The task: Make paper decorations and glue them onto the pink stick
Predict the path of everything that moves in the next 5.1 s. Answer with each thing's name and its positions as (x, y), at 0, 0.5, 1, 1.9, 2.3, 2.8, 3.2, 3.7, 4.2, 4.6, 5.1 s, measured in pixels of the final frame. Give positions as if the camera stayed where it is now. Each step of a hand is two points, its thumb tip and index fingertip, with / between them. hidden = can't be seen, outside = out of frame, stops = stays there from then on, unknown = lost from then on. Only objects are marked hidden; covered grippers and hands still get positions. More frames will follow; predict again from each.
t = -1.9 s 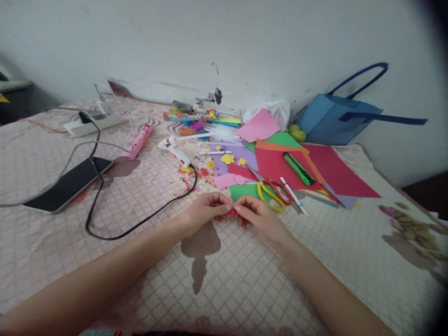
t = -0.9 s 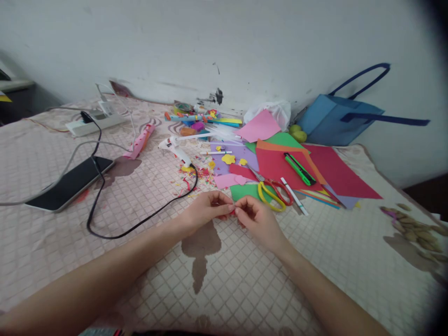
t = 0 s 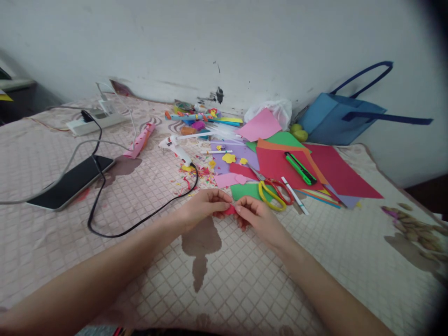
small red paper piece: (230, 210) (230, 211) (233, 209) (231, 212) (230, 212) (231, 210) (230, 209) (225, 220) (217, 224) (213, 226) (213, 229)
left hand: (233, 207)/(233, 203) (234, 206)/(232, 203) (233, 202)/(231, 204) (233, 210)/(233, 207) (235, 203)/(229, 209) (232, 208)/(231, 207) (231, 208)/(229, 206) (229, 216)/(226, 213) (222, 218)/(219, 215) (219, 218)/(215, 217) (218, 222)/(216, 220)
right hand: (235, 206)/(238, 212) (234, 207)/(237, 214) (234, 207)/(238, 214) (235, 210)/(238, 214) (234, 211)/(239, 218) (235, 205)/(236, 214) (238, 201)/(236, 214) (228, 217)/(231, 222) (223, 218)/(225, 229) (219, 225)/(223, 233) (220, 227)/(221, 224)

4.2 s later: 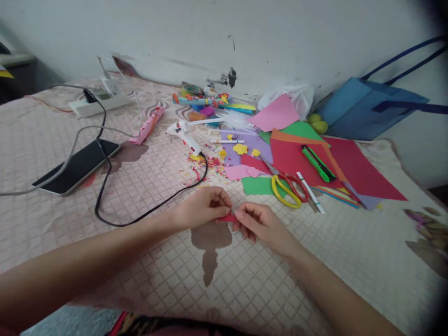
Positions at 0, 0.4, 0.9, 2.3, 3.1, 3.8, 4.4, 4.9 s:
left hand: (235, 213)/(231, 210) (232, 213)/(227, 211) (230, 217)/(228, 215) (225, 223)/(230, 225) (225, 220)/(230, 225) (226, 224)/(230, 225) stops
right hand: (236, 213)/(238, 224) (231, 219)/(235, 228) (232, 222)/(233, 219) (241, 231)/(233, 230) stops

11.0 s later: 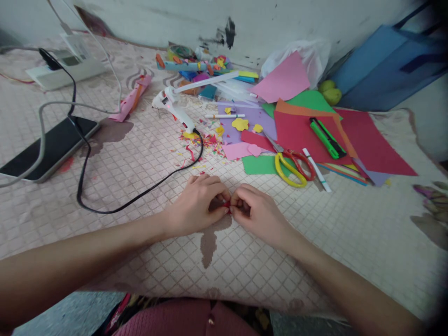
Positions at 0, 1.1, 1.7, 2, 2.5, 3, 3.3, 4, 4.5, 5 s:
left hand: (224, 208)/(227, 205) (222, 210)/(229, 202) (225, 208)/(227, 209) (221, 223)/(231, 219) (219, 231)/(234, 227) (219, 231)/(233, 229) (219, 230)/(232, 227) (211, 215)/(224, 210) (224, 208)/(227, 208) (224, 210)/(227, 212)
right hand: (237, 207)/(236, 210) (237, 206)/(238, 206) (235, 204)/(237, 200) (236, 204)/(238, 201) (237, 204)/(238, 201) (237, 204)/(237, 201) (233, 204)/(236, 201) (230, 207)/(232, 204) (236, 204)/(235, 206) (236, 205)/(235, 207)

